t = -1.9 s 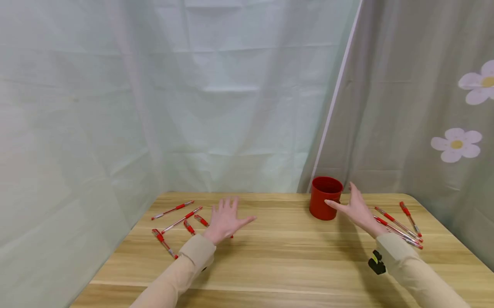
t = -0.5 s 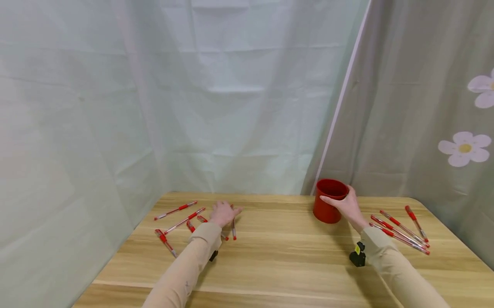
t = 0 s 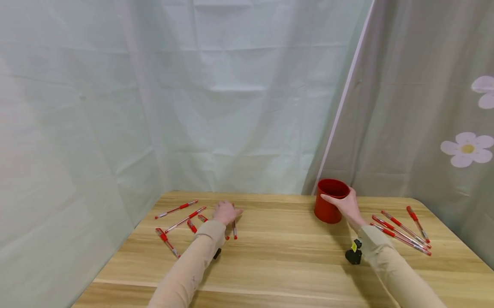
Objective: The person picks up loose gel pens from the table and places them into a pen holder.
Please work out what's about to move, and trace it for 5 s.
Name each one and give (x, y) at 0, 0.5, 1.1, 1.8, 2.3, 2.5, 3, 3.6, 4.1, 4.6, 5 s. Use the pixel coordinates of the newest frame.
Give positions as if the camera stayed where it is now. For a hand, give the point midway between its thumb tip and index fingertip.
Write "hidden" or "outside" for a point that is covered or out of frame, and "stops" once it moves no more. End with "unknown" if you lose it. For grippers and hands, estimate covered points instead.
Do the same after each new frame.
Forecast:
red bucket-shaped pen holder: (330, 202) (329, 202) (318, 208) (310, 214) (307, 220) (305, 221) (302, 226) (299, 229) stops
red gel pen: (235, 223) (235, 223) (234, 223) (235, 223) (232, 224) (231, 224) (230, 225) (234, 215) (235, 208) (242, 204) (248, 199)
left hand: (226, 210) (226, 212) (225, 213) (227, 212) (226, 213) (226, 213) (226, 214) (227, 207) (228, 202) (236, 194) (243, 188)
right hand: (326, 191) (324, 192) (312, 198) (305, 205) (301, 210) (300, 212) (296, 216) (295, 219) stops

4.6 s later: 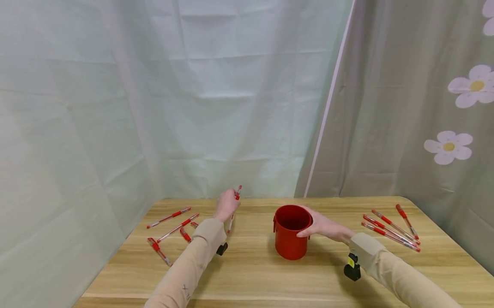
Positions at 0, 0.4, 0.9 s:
red gel pen: (235, 208) (241, 203) (249, 192)
left hand: (229, 199) (236, 192) (244, 182)

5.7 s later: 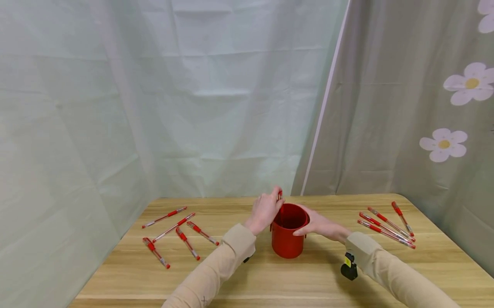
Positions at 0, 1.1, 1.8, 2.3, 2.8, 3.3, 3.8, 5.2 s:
left hand: (275, 198) (275, 203) (272, 197) (260, 189) (237, 189) (221, 195) (206, 208) (187, 223)

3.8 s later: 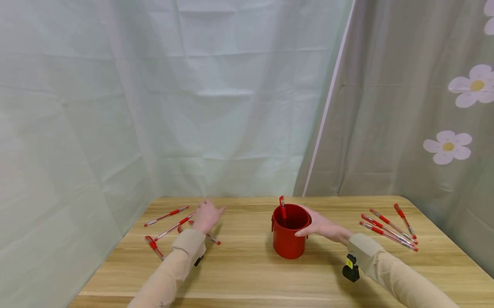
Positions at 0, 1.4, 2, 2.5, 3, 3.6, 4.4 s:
red gel pen: (205, 232) (205, 232) (204, 232) (202, 236) (206, 233) (206, 232) (214, 215)
left hand: (207, 207) (189, 222) (187, 220) (187, 224) (191, 217) (198, 211) (210, 199)

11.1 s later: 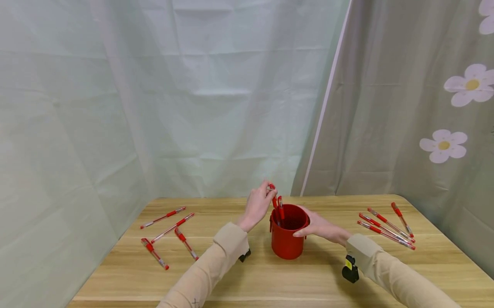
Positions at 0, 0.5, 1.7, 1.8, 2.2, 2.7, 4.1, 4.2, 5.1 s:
red gel pen: (276, 207) (277, 210) (278, 214) (279, 214) (280, 215) (285, 221) stops
left hand: (268, 190) (268, 193) (270, 200) (270, 201) (271, 201) (270, 198) (242, 196) (239, 197) (212, 206)

